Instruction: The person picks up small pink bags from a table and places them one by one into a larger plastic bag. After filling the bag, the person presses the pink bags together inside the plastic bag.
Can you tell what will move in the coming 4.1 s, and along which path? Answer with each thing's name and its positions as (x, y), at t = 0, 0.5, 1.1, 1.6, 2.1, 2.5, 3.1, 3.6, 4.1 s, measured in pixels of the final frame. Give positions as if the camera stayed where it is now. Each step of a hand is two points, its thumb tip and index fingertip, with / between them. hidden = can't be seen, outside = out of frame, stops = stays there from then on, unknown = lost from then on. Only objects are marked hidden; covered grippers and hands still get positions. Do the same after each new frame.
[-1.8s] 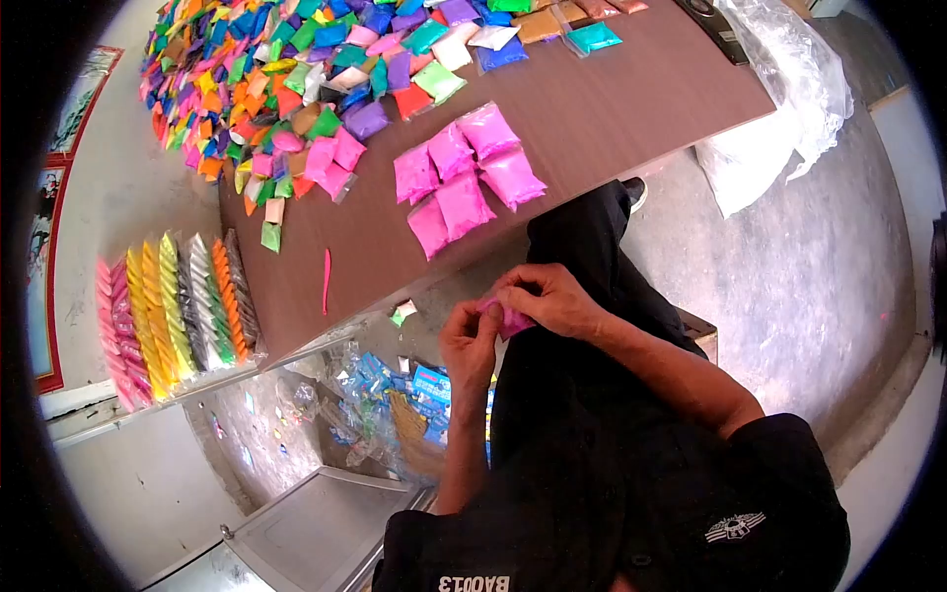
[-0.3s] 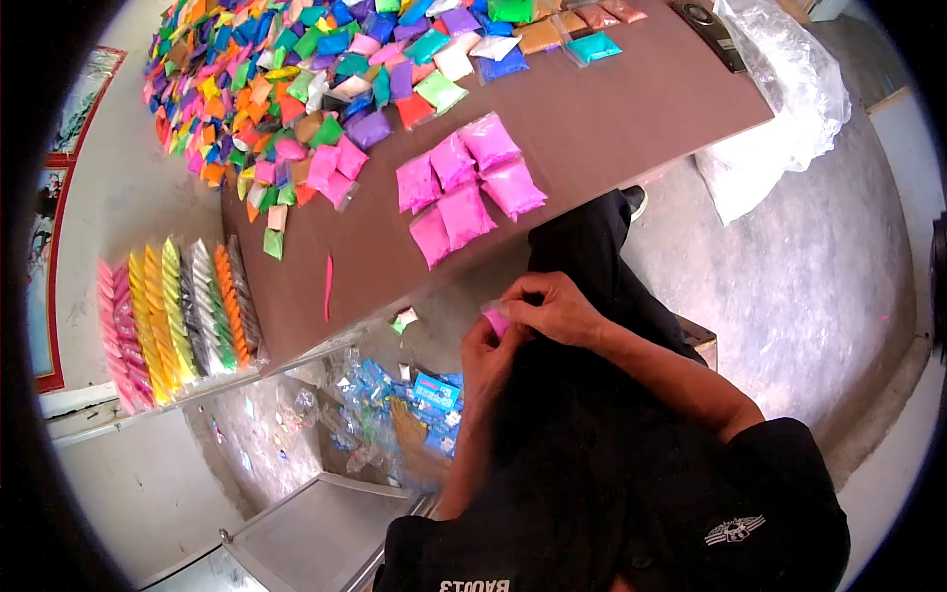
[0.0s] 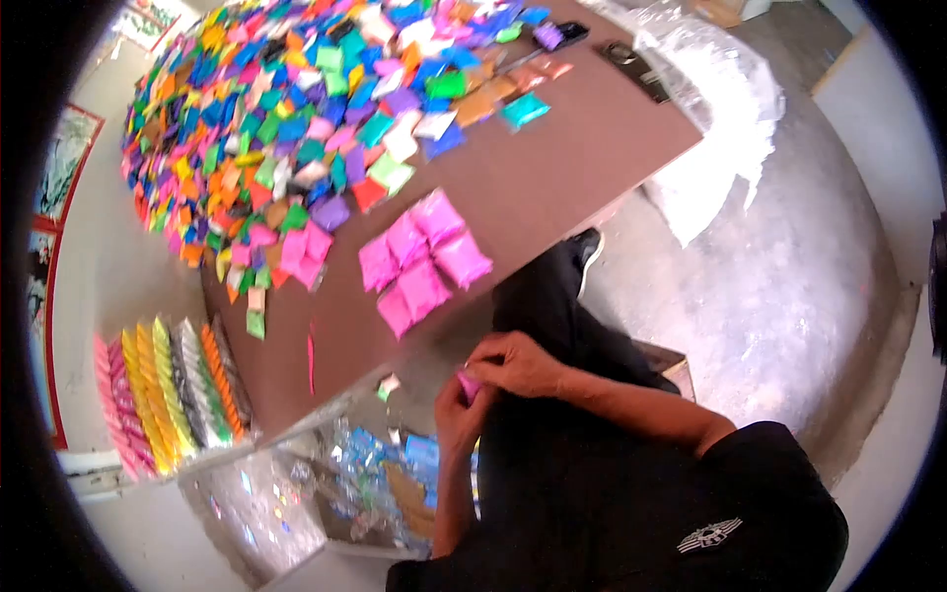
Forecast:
small pink clay bag: (469, 386) (485, 383) (514, 370) (507, 361) (509, 338) (503, 361) (441, 402) (406, 408) (416, 372)
left hand: (490, 383)/(488, 378) (472, 363)/(479, 377) (506, 357)/(510, 356) (505, 359)/(513, 355) (516, 345)/(520, 345) (496, 344)/(504, 347) (423, 383)/(433, 382) (394, 406)/(400, 400) (412, 376)/(412, 369)
right hand: (471, 373)/(470, 370) (480, 361)/(477, 358) (511, 340)/(506, 338) (505, 335)/(503, 334) (514, 314)/(511, 313) (493, 333)/(492, 333) (438, 382)/(440, 379) (407, 394)/(408, 387) (422, 355)/(423, 352)

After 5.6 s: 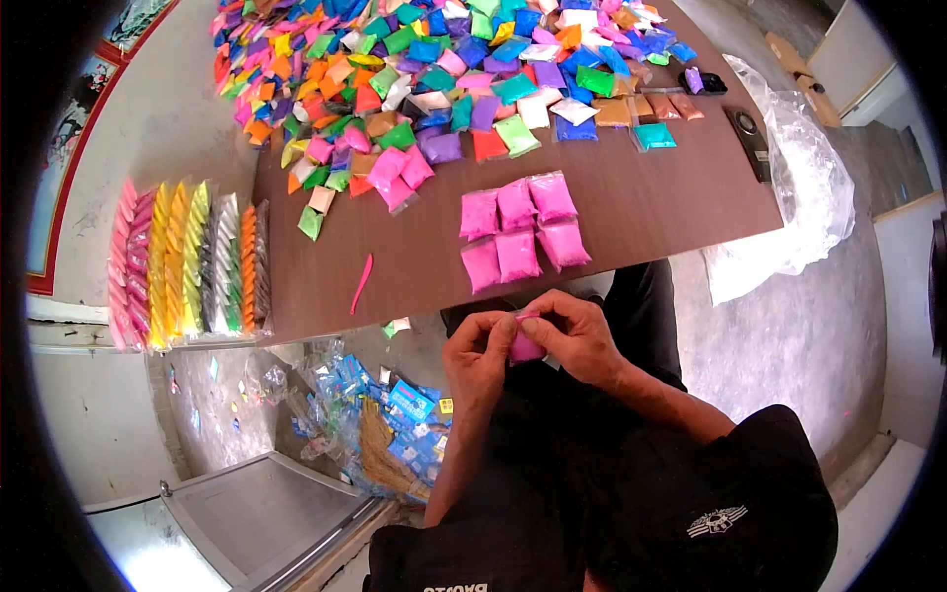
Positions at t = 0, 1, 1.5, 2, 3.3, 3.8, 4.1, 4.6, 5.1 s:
small pink clay bag: (525, 340) (528, 327) (520, 331) (528, 346) (522, 332) (515, 328) (506, 325) (500, 327) (504, 343)
left hand: (507, 321)/(509, 319) (531, 337)/(528, 328) (533, 342)/(530, 335) (515, 335)/(518, 337) (525, 343)/(522, 335) (519, 342)/(519, 334) (513, 341)/(508, 334) (507, 346)/(502, 334) (500, 347)/(499, 339)
right hand: (528, 325)/(524, 320) (535, 317)/(527, 316) (532, 320)/(524, 322) (529, 329)/(523, 327) (527, 325)/(521, 321) (525, 327)/(518, 319) (521, 332)/(510, 319) (517, 340)/(506, 323) (512, 338)/(503, 327)

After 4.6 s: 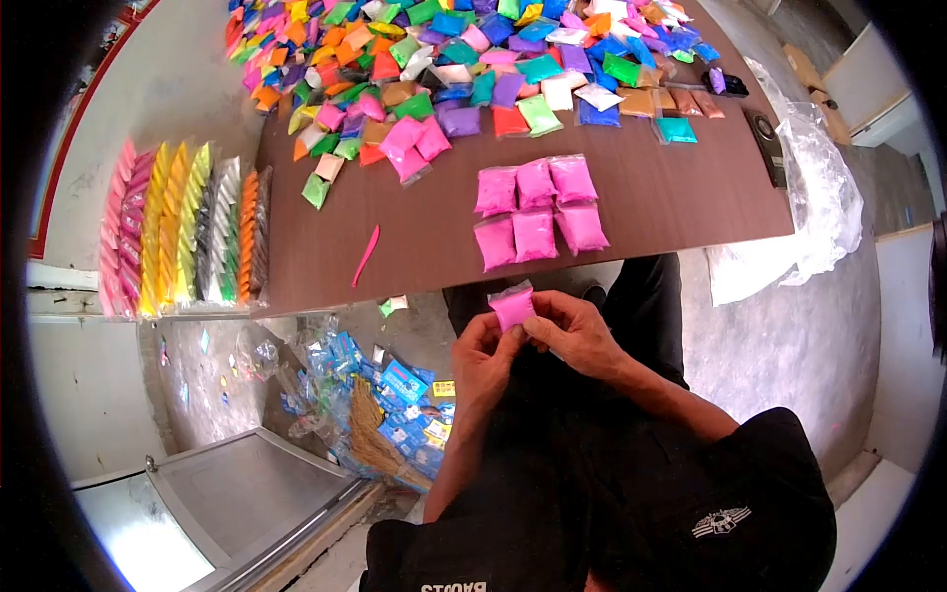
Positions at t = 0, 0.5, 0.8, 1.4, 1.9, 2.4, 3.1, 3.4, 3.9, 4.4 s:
small pink clay bag: (512, 308) (516, 325) (522, 333) (521, 329) (521, 319) (520, 318) (508, 349) (503, 363) (461, 374) (434, 364)
left hand: (519, 328)/(514, 316) (512, 329)/(511, 321) (508, 326)/(509, 321) (519, 329)/(519, 328) (525, 330)/(523, 320) (525, 335)/(523, 321) (499, 345)/(501, 340) (490, 354)/(493, 351) (439, 359)/(447, 356) (421, 362)/(427, 357)
right hand: (530, 323)/(519, 304) (526, 320)/(515, 308) (526, 320)/(518, 316) (527, 316)/(521, 314) (529, 314)/(523, 310) (529, 319)/(520, 309) (513, 342)/(509, 337) (502, 347)/(497, 345) (456, 354)/(455, 351) (432, 352)/(434, 354)

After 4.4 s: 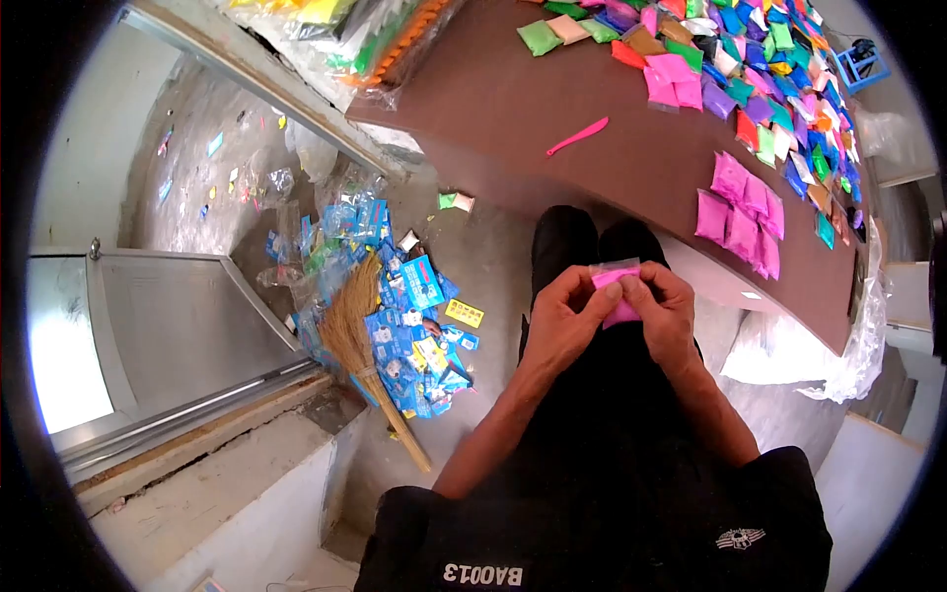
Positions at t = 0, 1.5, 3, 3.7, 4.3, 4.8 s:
small pink clay bag: (617, 293) (601, 241) (664, 285) (658, 311) (651, 319) (650, 304)
left hand: (609, 284)/(608, 281) (596, 238)/(591, 260) (667, 282)/(660, 280) (656, 291)/(650, 290) (649, 293)/(641, 297) (640, 291)/(635, 293)
right hand: (627, 280)/(619, 282) (710, 224)/(729, 188) (682, 300)/(673, 295) (663, 319)/(654, 306) (655, 319)/(648, 317) (661, 300)/(648, 297)

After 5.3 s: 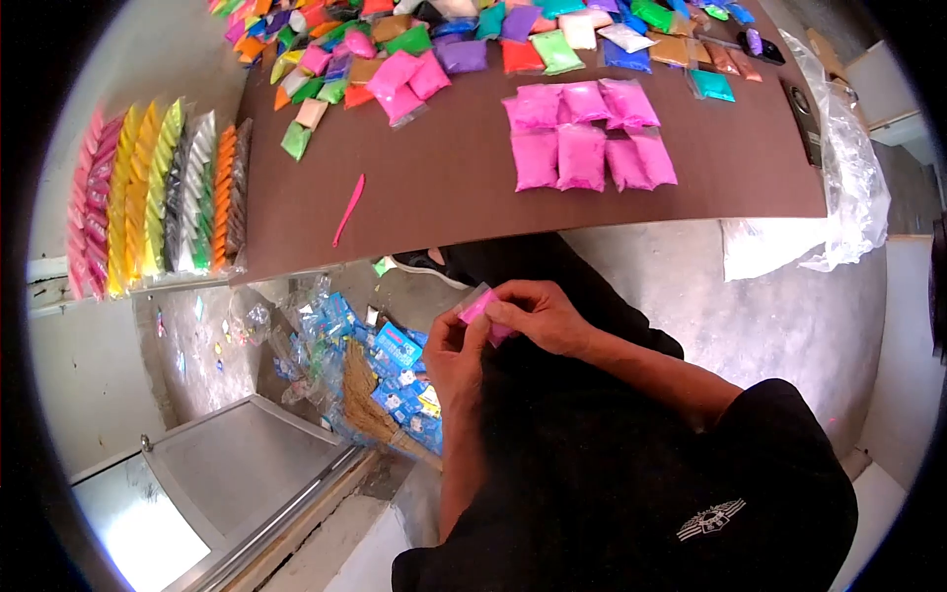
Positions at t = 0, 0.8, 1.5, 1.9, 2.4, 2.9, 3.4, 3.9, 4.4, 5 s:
small pink clay bag: (485, 314) (498, 306) (497, 310) (497, 306) (497, 315) (498, 329) (495, 320) (496, 314) (498, 304) (496, 302)
left hand: (478, 313)/(475, 308) (503, 316)/(500, 322) (500, 321)/(497, 317) (502, 319)/(499, 316) (486, 312)/(489, 314) (478, 315)/(481, 320) (493, 319)/(493, 321) (500, 323)/(498, 317) (509, 322)/(504, 311) (511, 317)/(501, 307)
right hand: (491, 309)/(483, 308) (502, 297)/(498, 302) (498, 300)/(492, 306) (500, 298)/(491, 301) (495, 307)/(490, 306) (494, 314)/(490, 311) (496, 301)/(492, 303) (500, 299)/(497, 299) stops

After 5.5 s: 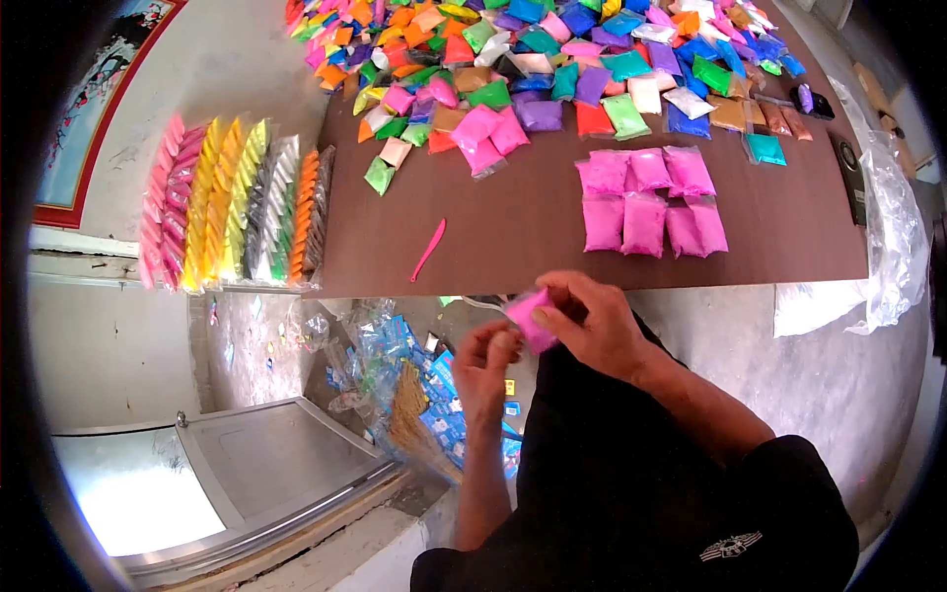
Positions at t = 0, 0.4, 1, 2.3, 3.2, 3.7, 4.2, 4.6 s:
small pink clay bag: (533, 318) (501, 247) (497, 236) (503, 232) (503, 237) (502, 242) (503, 247) (501, 250)
pink plastic knife: (429, 250) (430, 244) (435, 243) (495, 225) (495, 237) (472, 252) (497, 271) (493, 271)
left hand: (505, 332)/(505, 323) (426, 256)/(417, 250) (427, 250)/(423, 248) (488, 231)/(486, 229) (484, 236)/(482, 234) (466, 259)/(462, 256) (484, 270)/(482, 271) (483, 278)/(481, 280)
right hand: (541, 314)/(543, 288) (506, 260)/(509, 226) (511, 277)/(501, 250) (513, 272)/(504, 242) (510, 271)/(502, 242) (510, 267)/(508, 249) (512, 263)/(514, 250) (514, 261)/(516, 248)

